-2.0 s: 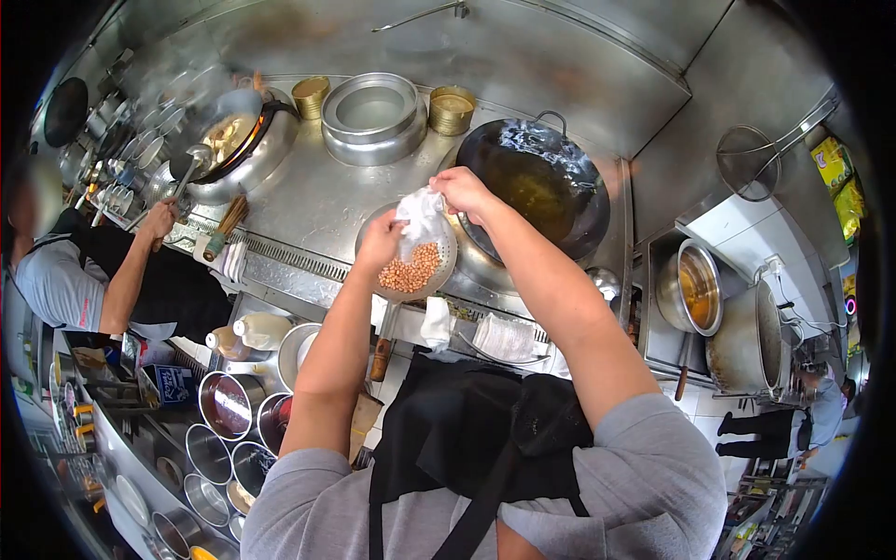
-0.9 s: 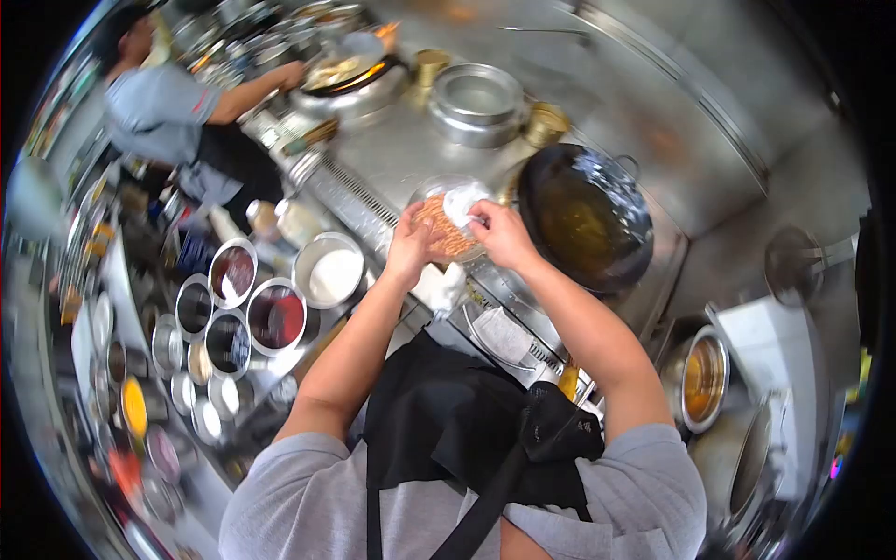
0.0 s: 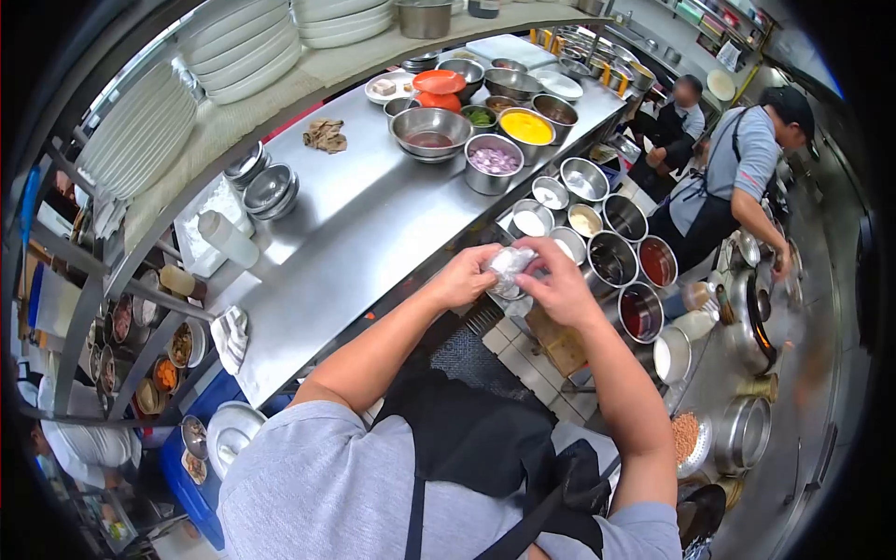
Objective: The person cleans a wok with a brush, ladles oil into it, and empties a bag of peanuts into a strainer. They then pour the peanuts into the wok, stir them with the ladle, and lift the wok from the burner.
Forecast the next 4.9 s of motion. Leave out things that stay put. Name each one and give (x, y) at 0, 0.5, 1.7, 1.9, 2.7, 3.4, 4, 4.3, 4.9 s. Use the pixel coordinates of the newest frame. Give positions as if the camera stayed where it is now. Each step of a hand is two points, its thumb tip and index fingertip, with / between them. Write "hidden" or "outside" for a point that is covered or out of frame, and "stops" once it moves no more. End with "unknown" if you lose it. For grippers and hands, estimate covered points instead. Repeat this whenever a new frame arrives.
white plastic bag: (510, 266) (436, 188) (473, 129) (484, 114) hidden hidden hidden hidden hidden
long metal ladle: hidden hidden hidden hidden hidden outside outside outside (636, 555)
left hand: (494, 272)/(509, 259) (438, 189)/(436, 184) (469, 124)/(467, 119) (477, 109)/(472, 105) (624, 250)/(626, 256) (654, 521)/(652, 523) (652, 551)/outside (725, 491)/(727, 508) (772, 401)/(771, 435)
right hand: (527, 267)/(529, 244) (446, 190)/(441, 182) (562, 324)/(561, 310) (572, 332)/(571, 320) (577, 381)/(578, 375) (502, 554)/outside outside outside outside

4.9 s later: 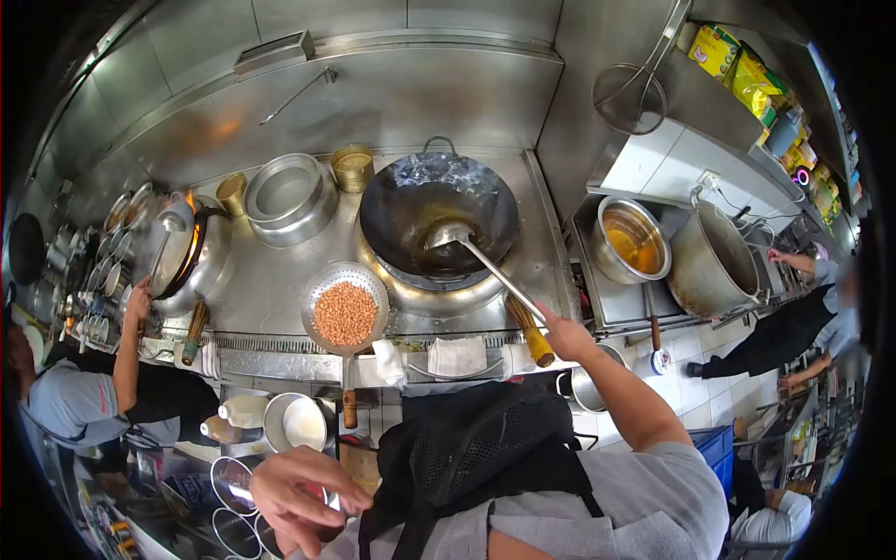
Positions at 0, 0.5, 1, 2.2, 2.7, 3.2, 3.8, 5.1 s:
long metal ladle: (490, 266) (471, 215) (499, 244) (458, 227) (448, 251) (482, 249) (485, 248) (474, 254)
left hand: (321, 556)/(352, 524) (407, 452)/(412, 407) (400, 442)/(398, 435) (391, 408)/(396, 400) (374, 399)/(377, 393) (394, 395)/(396, 387) (401, 405)/(401, 398) (414, 419)/(413, 414)
right hand: (553, 332)/(541, 297) (510, 272)/(506, 240) (516, 306)/(519, 277) (471, 291)/(479, 258) (476, 278)/(474, 261) (509, 288)/(505, 265) (509, 295)/(508, 267) (505, 300)/(502, 272)

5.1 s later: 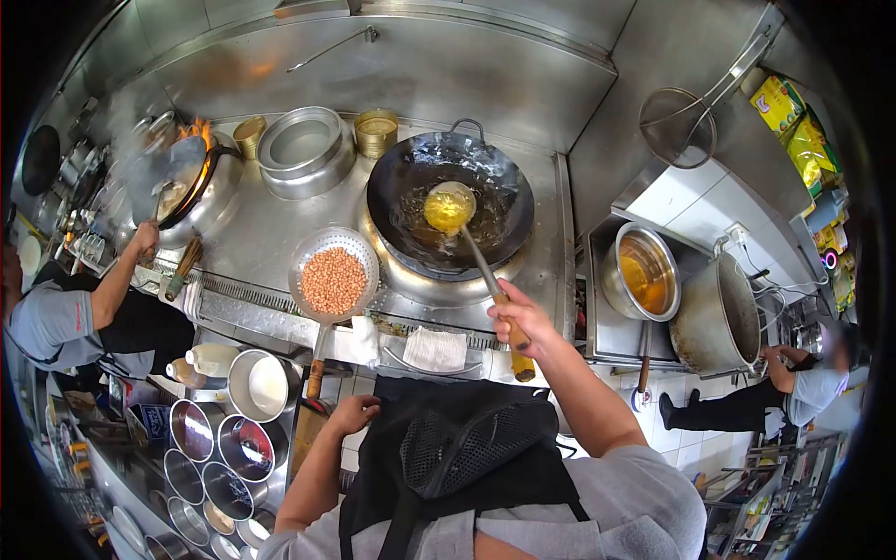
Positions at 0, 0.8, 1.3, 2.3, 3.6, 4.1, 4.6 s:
long metal ladle: (475, 252) (496, 274) (478, 233) (510, 259) (534, 243) (520, 288) (497, 266)
perforated metal strainer with wooden handle: (333, 274) (333, 274) (333, 274) (315, 260) (328, 186) (325, 270) (330, 272)
peanuts: (332, 280) (332, 280) (332, 280) (312, 267) (453, 209) stops
left hand: (377, 405)/(377, 399) (381, 397)/(385, 390) (361, 389)/(370, 377) (323, 366)/(321, 359) (345, 313)/(337, 305) (331, 358)/(333, 348) (323, 353)/(335, 355)
right hand: (496, 309)/(501, 277) (559, 372)/(543, 326) (522, 320)/(510, 279) (536, 357)/(539, 314) (557, 350)/(564, 305) (580, 391)/(570, 347) (552, 361)/(538, 319)

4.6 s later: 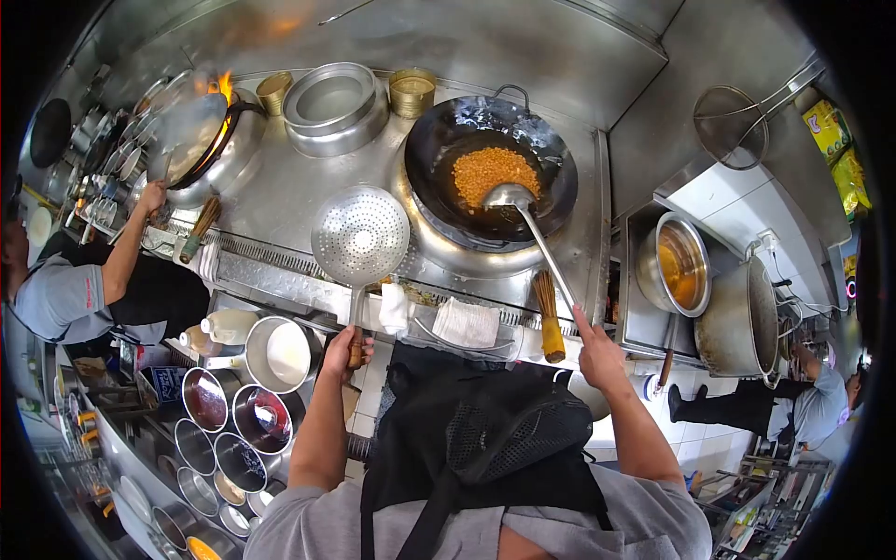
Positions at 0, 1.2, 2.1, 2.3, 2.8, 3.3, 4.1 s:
long metal ladle: (539, 242) (561, 184) (584, 311) (583, 310) (578, 310) (578, 313) (527, 250)
perforated metal strainer with wooden handle: (360, 235) (380, 234) stops
folded white cloth: (393, 308) (393, 308) (394, 298) (378, 280) (466, 245) (471, 244) (398, 329)
left hand: (350, 322)/(362, 324) (355, 381)/(359, 387) (402, 302)/(385, 280) (385, 274)/(380, 261) (460, 223)/(475, 234) (478, 225)/(479, 233) (400, 316)/(402, 315)
right hand: (589, 348)/(581, 304) (568, 284)/(580, 241) (569, 398)/(587, 369) (574, 391)/(584, 369) (552, 397)/(547, 391) (569, 394)/(579, 389) (583, 352)/(581, 307)

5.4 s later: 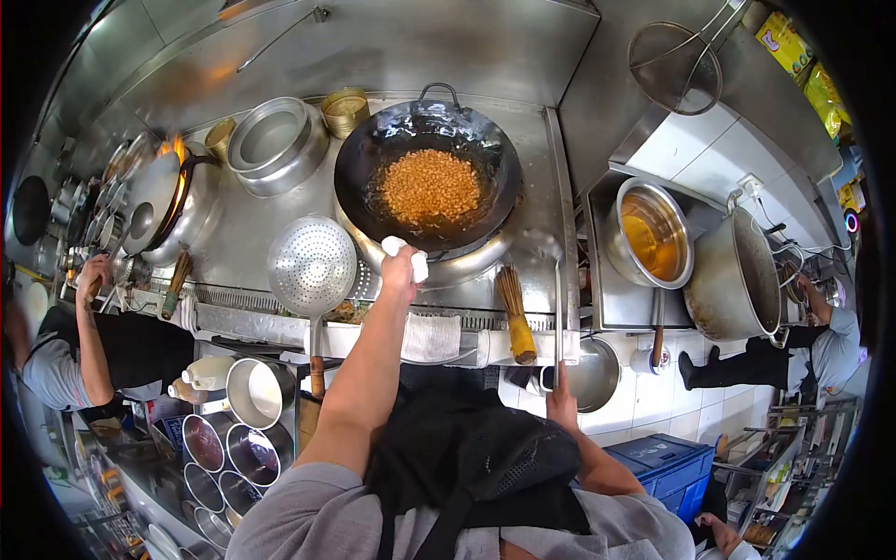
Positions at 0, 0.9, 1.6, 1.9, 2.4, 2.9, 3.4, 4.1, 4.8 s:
long metal ladle: (557, 297) (551, 310) (551, 310) (551, 310) (551, 310) (551, 310) (551, 310) (551, 310) (575, 285)
black wok: (427, 176) (412, 225) (390, 252) (390, 250) (388, 251) (381, 252) (399, 224) (428, 174) (428, 176)
folded white cloth: (407, 258) (372, 333) (332, 364) (332, 363) (331, 362) (330, 365) (352, 329) (409, 256) (369, 287)
peanuts: (430, 186) (411, 229) (390, 257) (393, 254) (391, 257) (387, 257) (407, 232) (425, 189) (425, 189)
left hand: (415, 243)/(414, 244) (373, 319)/(372, 318) (333, 352)/(335, 353) (331, 349)/(335, 351) (331, 347)/(337, 352) (329, 351)/(336, 352) (354, 315)/(355, 316) (416, 242)/(413, 240) (368, 268)/(375, 266)
right hand: (551, 391)/(567, 358) (500, 375)/(507, 376) unknown

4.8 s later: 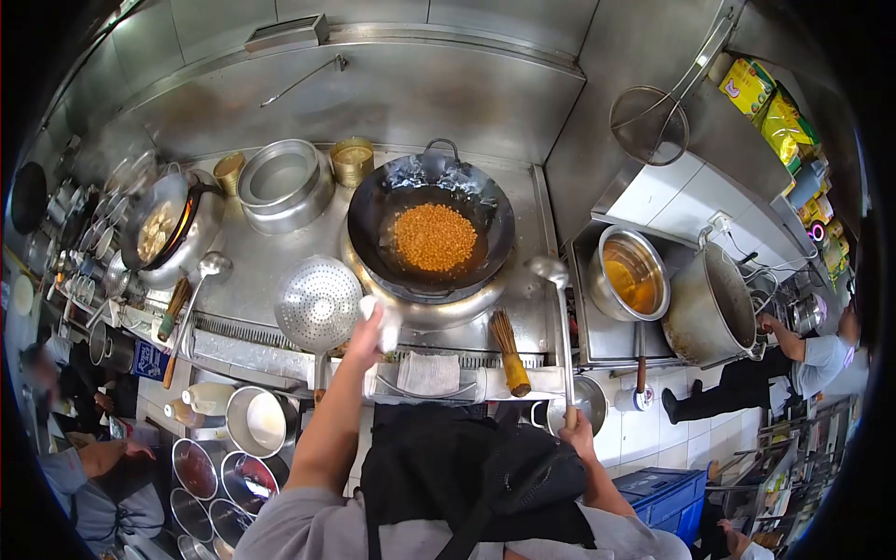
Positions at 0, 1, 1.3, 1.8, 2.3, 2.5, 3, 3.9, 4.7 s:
long metal ladle: (564, 322) (479, 242) (459, 251) (451, 276) (471, 297) (469, 287) (455, 254) (447, 259) (484, 295)
folded white cloth: (381, 322) (356, 369) stops
left hand: (381, 304)/(385, 304) (374, 402)/(372, 385) (404, 423)/(412, 409) (431, 474)/(445, 464) (441, 503)/(448, 504) (422, 512)/(427, 512) (322, 519)/(321, 517) (385, 461)/(384, 448) (371, 456)/(370, 454)
right hand: (559, 426)/(565, 413) (495, 319)/(501, 278) (485, 331)/(488, 290) (504, 367)/(497, 320) (531, 389)/(518, 345) (522, 376)/(507, 334) (498, 341)/(482, 298) (498, 345)/(485, 302) (538, 395)/(534, 356)

